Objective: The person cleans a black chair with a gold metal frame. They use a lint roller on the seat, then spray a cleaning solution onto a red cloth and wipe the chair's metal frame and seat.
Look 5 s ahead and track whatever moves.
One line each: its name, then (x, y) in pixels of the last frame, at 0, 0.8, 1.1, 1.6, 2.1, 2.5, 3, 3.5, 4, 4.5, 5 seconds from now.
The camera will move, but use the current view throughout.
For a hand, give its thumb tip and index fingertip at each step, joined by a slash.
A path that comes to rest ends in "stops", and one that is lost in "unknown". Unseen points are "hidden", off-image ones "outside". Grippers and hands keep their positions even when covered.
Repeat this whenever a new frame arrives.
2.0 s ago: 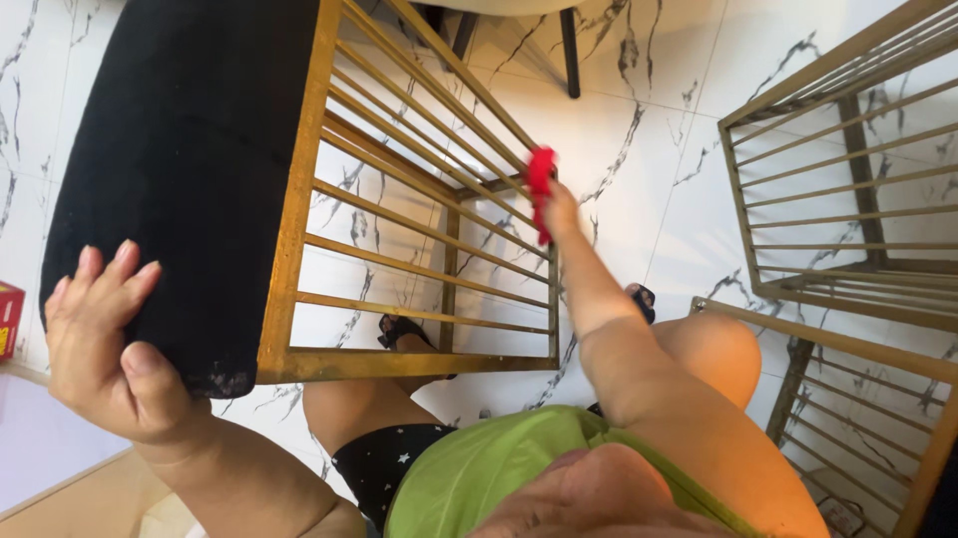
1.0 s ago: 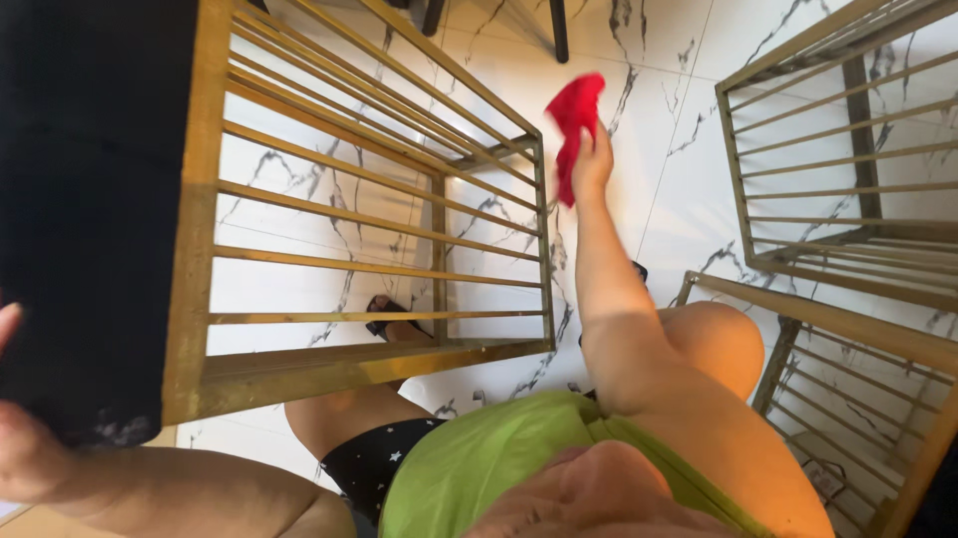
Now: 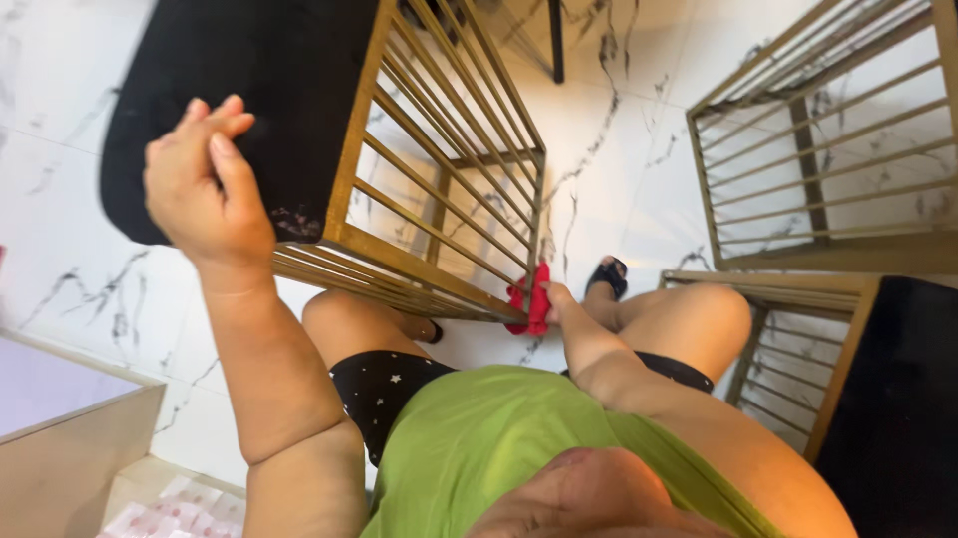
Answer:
black-seated chair with gold metal frame: (347, 157) (340, 157) (336, 145) (332, 143) (345, 153) (340, 169) (321, 187) (305, 213) (318, 198) stops
red cloth: (531, 300) (413, 126) (503, 182) (494, 159) (388, 92) (484, 173) (447, 203) (356, 175) (344, 136) (490, 289) (457, 189)
left hand: (214, 142)/(235, 113) (199, 150)/(230, 130) (197, 143)/(227, 119) (201, 135)/(228, 109) (217, 149)/(244, 125) (209, 151)/(233, 126) (187, 146)/(216, 122) (174, 144)/(196, 118) (260, 121)/(200, 94) (186, 140)/(179, 118) (189, 120)/(180, 106)
right hand: (536, 277)/(520, 277) (429, 140)/(414, 117) (508, 158)/(497, 151) (495, 166)/(494, 145) (394, 136)/(398, 88) (484, 188)/(484, 159) (441, 215)/(439, 190) (345, 200)/(341, 170) (341, 175)/(339, 138) (483, 298)/(474, 278) (457, 205)/(456, 177)

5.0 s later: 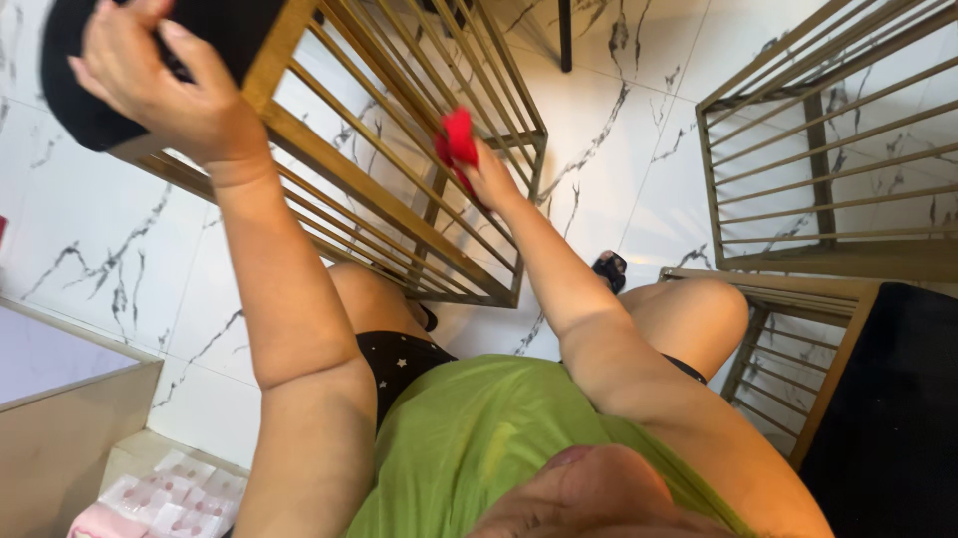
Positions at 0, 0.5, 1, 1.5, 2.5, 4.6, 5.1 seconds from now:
black-seated chair with gold metal frame: (307, 127) (301, 103) (307, 85) (308, 69) (300, 55) hidden hidden
red cloth: (460, 145) (484, 92) (528, 192) (497, 130) (545, 158) (458, 172) (482, 258)
left hand: (176, 24)/(167, 9) (153, 29)/(157, 6) (160, 27)/(170, 7) (150, 31)/(153, 1) (163, 31)/(176, 9) unknown
right hand: (458, 161)/(460, 132) (481, 107)/(492, 81) (525, 183)/(519, 170) (497, 149)/(499, 133) (546, 135)/(549, 127) (455, 191)/(449, 174) (479, 270)/(483, 251)

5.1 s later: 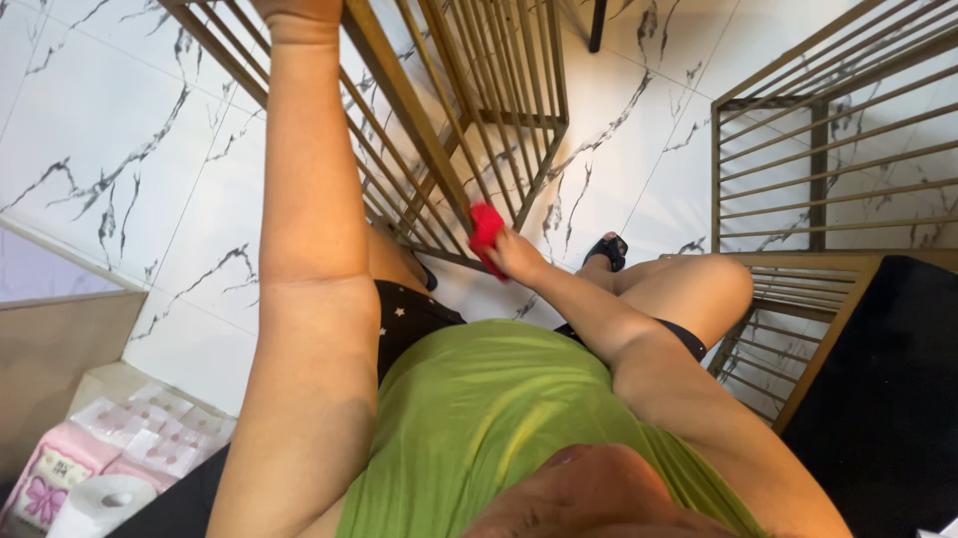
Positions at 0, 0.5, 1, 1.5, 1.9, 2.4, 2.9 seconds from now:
black-seated chair with gold metal frame: hidden (395, 19) (439, 22) (418, 56) (401, 47) (366, 68) (368, 73)
red cloth: (486, 236) (601, 7) (599, 22) (582, 83) (569, 124) (544, 162) (551, 168)
right hand: (483, 247)/(488, 230) outside outside (646, 17)/(617, 10) (626, 55)/(590, 70) (581, 96)/(555, 94) (577, 100)/(551, 106)

